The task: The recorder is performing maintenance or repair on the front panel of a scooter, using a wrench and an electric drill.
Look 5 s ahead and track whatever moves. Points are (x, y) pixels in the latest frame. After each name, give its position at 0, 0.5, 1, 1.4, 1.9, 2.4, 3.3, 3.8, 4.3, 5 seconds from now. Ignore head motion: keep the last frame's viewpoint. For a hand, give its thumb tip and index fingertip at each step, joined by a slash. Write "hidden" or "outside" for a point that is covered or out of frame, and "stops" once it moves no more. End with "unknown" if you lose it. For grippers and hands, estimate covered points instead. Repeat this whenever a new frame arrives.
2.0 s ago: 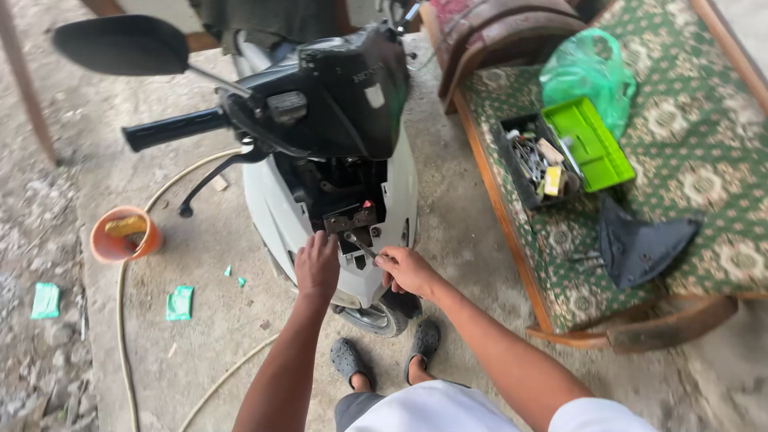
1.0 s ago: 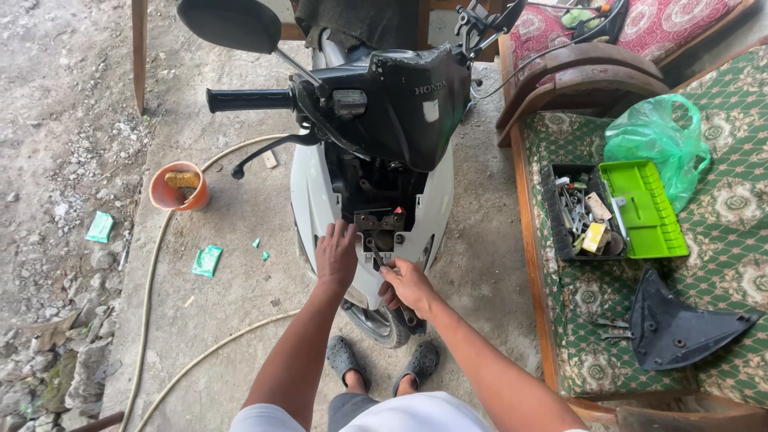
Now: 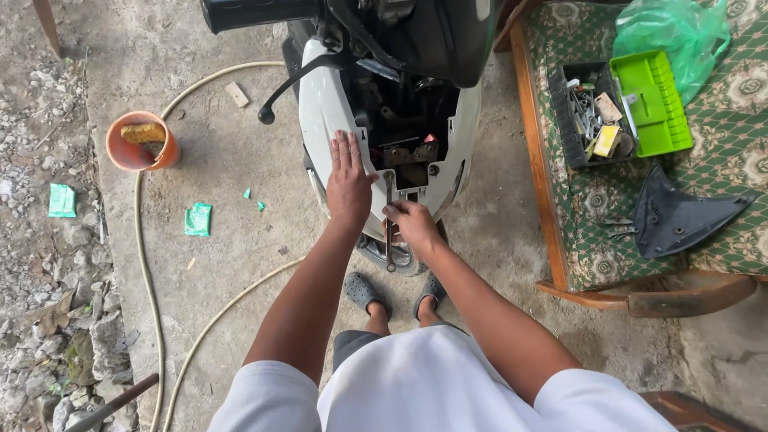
metal ring wrench: (389, 221) (389, 221) (434, 189) (440, 190) (395, 222) (429, 197) (423, 205) (432, 198) (406, 211) (429, 191)
right hand: (386, 208)/(384, 215) (390, 207)/(384, 213) (422, 186)/(420, 185) (432, 192)/(424, 194) (396, 208)/(387, 211) (421, 194)/(418, 193) (415, 202)/(412, 202) (425, 194)/(426, 189) (407, 207)/(400, 208) (423, 191)/(420, 191)

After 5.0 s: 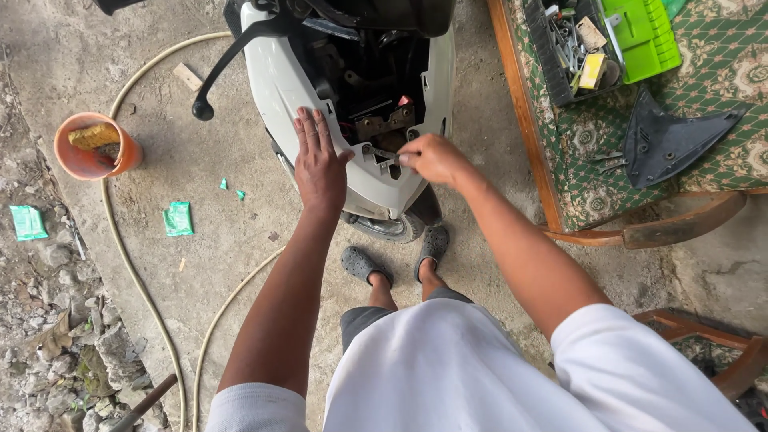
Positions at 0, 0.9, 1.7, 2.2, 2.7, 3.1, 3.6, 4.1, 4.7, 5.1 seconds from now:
metal ring wrench: (408, 158) (448, 138) (386, 201) (366, 208) (410, 163) (394, 191) (401, 184) (418, 161) (389, 207) (370, 211)
left hand: (351, 155)/(314, 109) (353, 143)/(341, 135) (354, 155)/(341, 103) (356, 157)/(341, 102) (358, 159)/(344, 108) stops
right hand: (402, 159)/(399, 160) (445, 139)/(437, 146) (375, 192)/(372, 198) (365, 193)/(355, 198) (399, 168)/(394, 165) (389, 188)/(381, 193) (392, 181)/(386, 182) (405, 163)/(399, 157) (382, 194)/(373, 199) (368, 195)/(360, 199)

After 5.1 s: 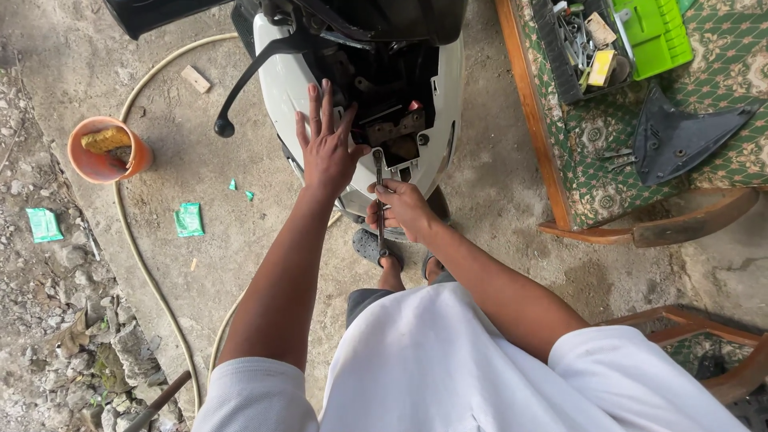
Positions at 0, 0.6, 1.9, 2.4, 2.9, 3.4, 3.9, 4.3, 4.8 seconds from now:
metal ring wrench: (380, 204) (421, 167) (418, 146) (394, 184) (416, 136) (419, 151) (383, 187) (419, 140) (415, 180)
left hand: (368, 153)/(357, 106) (369, 149)/(334, 88) (373, 153)/(311, 121) (365, 162)/(321, 132) stops
right hand: (379, 188)/(370, 193) (409, 164)/(405, 161) (404, 147)/(402, 145) (385, 169)/(382, 178) (403, 138)/(400, 134) (408, 151)/(404, 154) (380, 174)/(370, 181) (407, 140)/(406, 139) (403, 167)/(398, 173)

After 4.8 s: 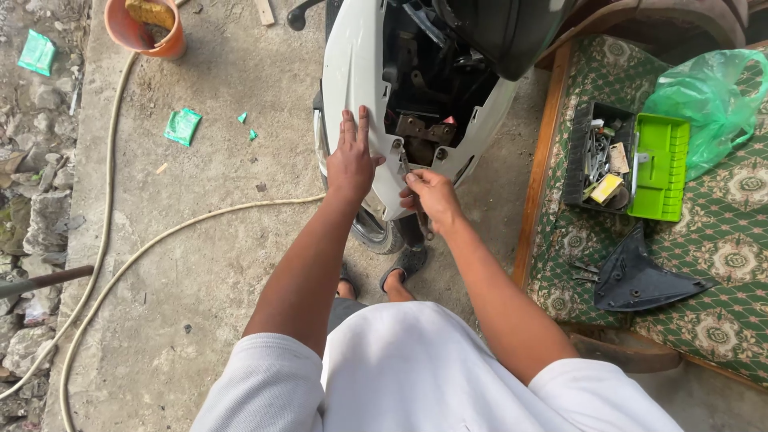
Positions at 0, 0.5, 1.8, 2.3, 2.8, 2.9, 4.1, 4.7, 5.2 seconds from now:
metal ring wrench: (414, 192) (421, 181) (408, 183) (446, 142) (400, 188) (391, 186) (405, 183) (439, 153) (424, 174)
right hand: (410, 175)/(402, 178) (413, 172)/(406, 174) (406, 174)/(397, 180) (439, 136)/(437, 149) (401, 171)/(393, 177) (394, 172)/(386, 178) (404, 172)/(399, 181) (429, 150)/(426, 150) (416, 167)/(412, 174)

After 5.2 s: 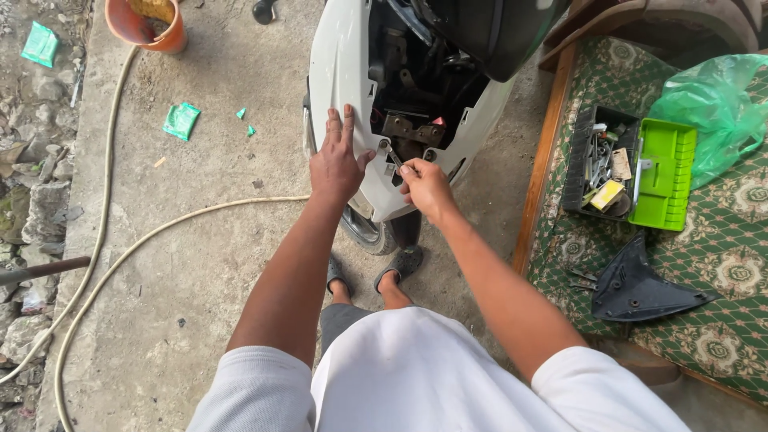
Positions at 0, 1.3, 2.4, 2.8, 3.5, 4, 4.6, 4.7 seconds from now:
metal ring wrench: (408, 176) (383, 190) (394, 189) (390, 193) (430, 157) (382, 196) (434, 133) (437, 130)
right hand: (400, 168)/(396, 175) (385, 172)/(377, 179) (391, 177)/(387, 182) (388, 172)/(383, 180) (419, 149)/(417, 151) (384, 174)/(378, 182) (419, 140)/(418, 138) (422, 132)/(422, 129)

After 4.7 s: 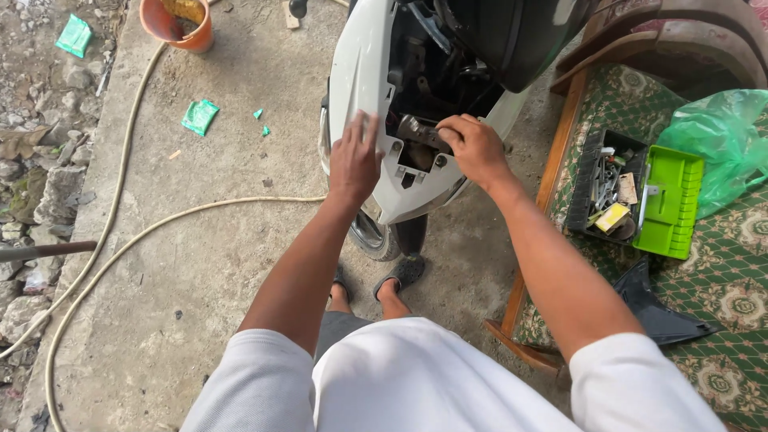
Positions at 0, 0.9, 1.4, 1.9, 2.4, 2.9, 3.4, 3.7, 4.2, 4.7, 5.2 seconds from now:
metal ring wrench: (451, 137) (463, 140) (460, 143) (463, 145) (464, 144) (464, 144) (464, 144) (468, 141) (470, 131) (486, 127) (486, 128)
left hand: (386, 155)/(373, 116) (406, 154)/(406, 155) (406, 152)/(393, 162) (403, 150)/(397, 158) (402, 151)/(398, 157) (404, 150)/(397, 158) (406, 149)/(398, 155) (410, 147)/(401, 154) (408, 144)/(403, 153) (409, 148)/(402, 154) (418, 144)/(408, 153)
right hand: (437, 137)/(437, 135) (452, 133)/(454, 137) (450, 136)/(453, 140) (451, 137)/(453, 140) (451, 137)/(454, 140) (452, 136)/(453, 140) (453, 137)/(454, 139) (457, 137)/(457, 135) (469, 130)/(468, 134) (489, 126)/(478, 129) (489, 127)/(480, 130)

